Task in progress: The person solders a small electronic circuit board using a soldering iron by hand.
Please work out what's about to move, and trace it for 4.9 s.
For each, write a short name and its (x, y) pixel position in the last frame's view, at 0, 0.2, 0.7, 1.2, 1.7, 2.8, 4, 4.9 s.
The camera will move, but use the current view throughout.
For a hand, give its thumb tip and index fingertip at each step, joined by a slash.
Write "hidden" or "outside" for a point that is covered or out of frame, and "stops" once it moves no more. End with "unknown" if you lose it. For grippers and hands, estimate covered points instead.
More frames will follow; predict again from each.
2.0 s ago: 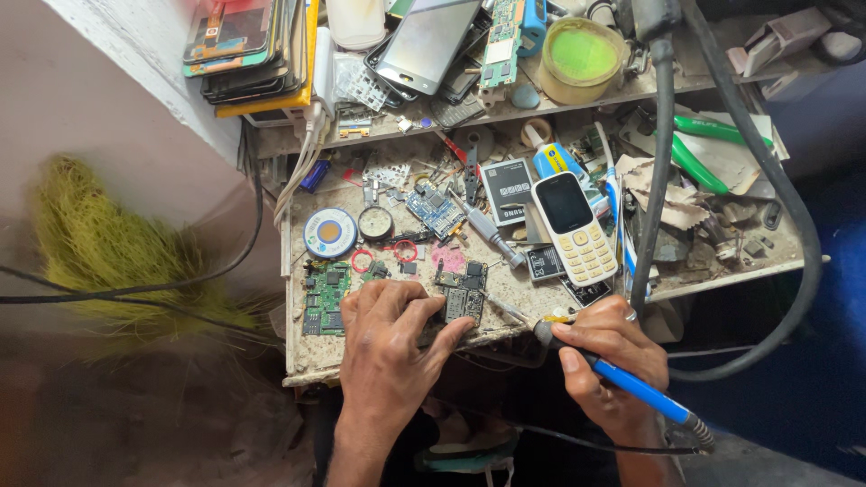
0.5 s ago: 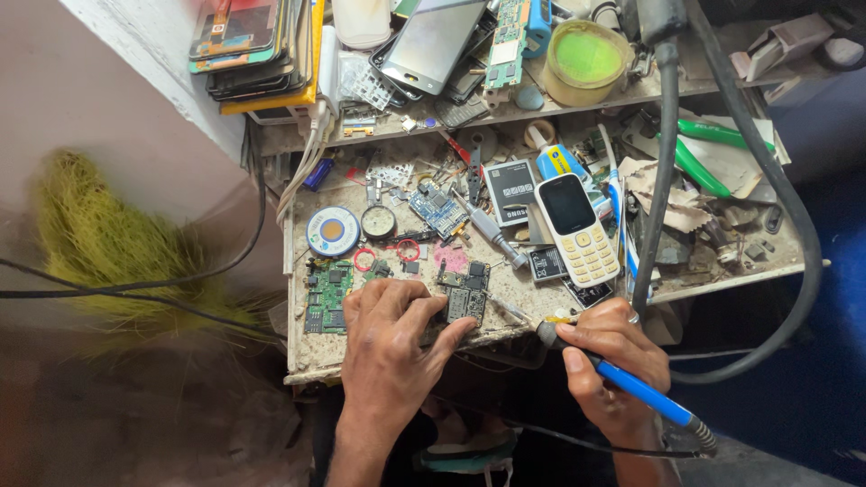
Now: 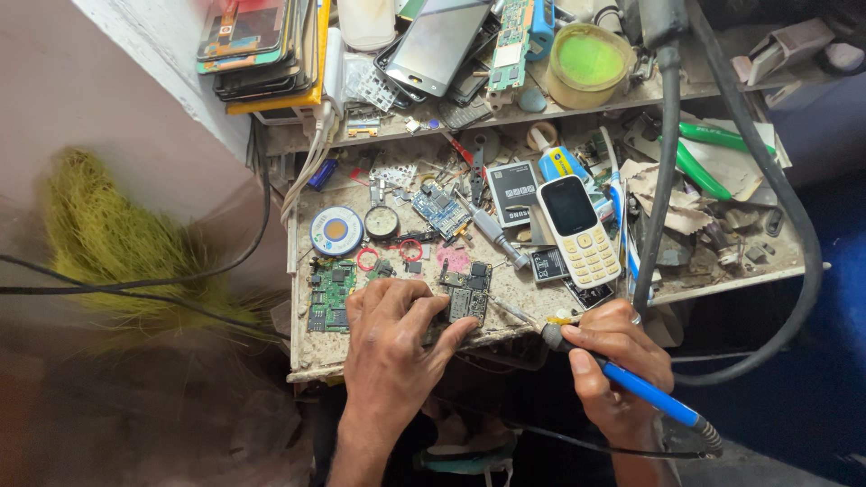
blue-handled soldering iron: (610, 369) (616, 371) (616, 366) (619, 366) (616, 363) (490, 293) (582, 365) (582, 366)
small dark circuit board: (467, 294) (467, 294) (468, 297) (468, 297) (468, 297) (443, 298) (456, 280) (450, 270)
left hand: (473, 328)/(444, 304) (472, 330)/(442, 300) (434, 282)/(427, 264) (413, 258)/(411, 248) (446, 241)/(441, 243) (417, 324)/(417, 300) (479, 297)/(467, 291) (478, 291)/(470, 291)
right hand: (573, 349)/(570, 330) (579, 349)/(576, 330) (583, 342)/(580, 320) (584, 343)/(581, 318) (585, 340)/(581, 318) (481, 301)/(460, 265) (547, 359)/(561, 318) (553, 338)/(561, 324)

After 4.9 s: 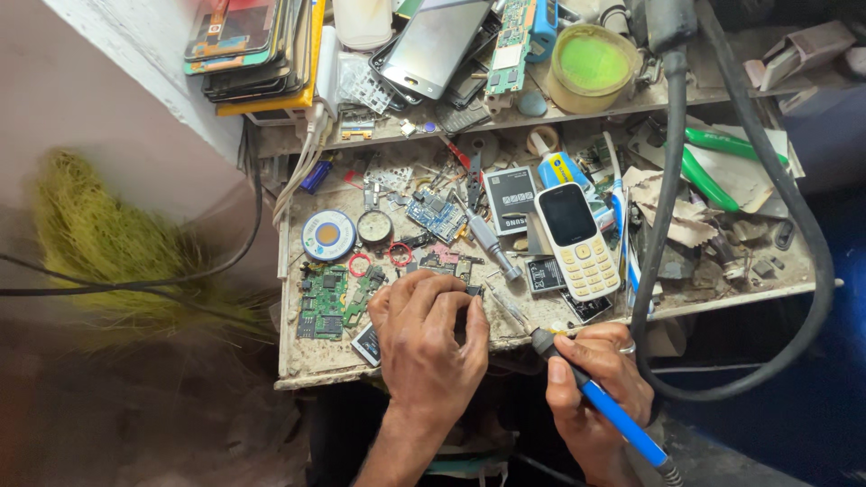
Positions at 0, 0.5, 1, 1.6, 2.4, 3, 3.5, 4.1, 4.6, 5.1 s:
blue-handled soldering iron: (585, 386) (585, 385) (585, 385) (586, 386) (587, 385) (560, 359) (550, 351) (569, 384) (567, 390) (571, 393)
left hand: (477, 303)/(468, 303) (476, 305)/(468, 303) (476, 306)/(467, 304) (477, 305)/(468, 308) (484, 303)/(473, 304) (482, 372)/(486, 339) (489, 360)/(480, 348) (473, 308)/(467, 297) stops
right hand: (555, 354)/(563, 340) (553, 356)/(561, 340) (552, 357)/(560, 340) (555, 355)/(562, 341) (556, 354)/(564, 340) (517, 353)/(531, 322) (510, 344)/(525, 318) (549, 378)/(568, 332) (549, 366)/(551, 343) (553, 368)/(551, 347)

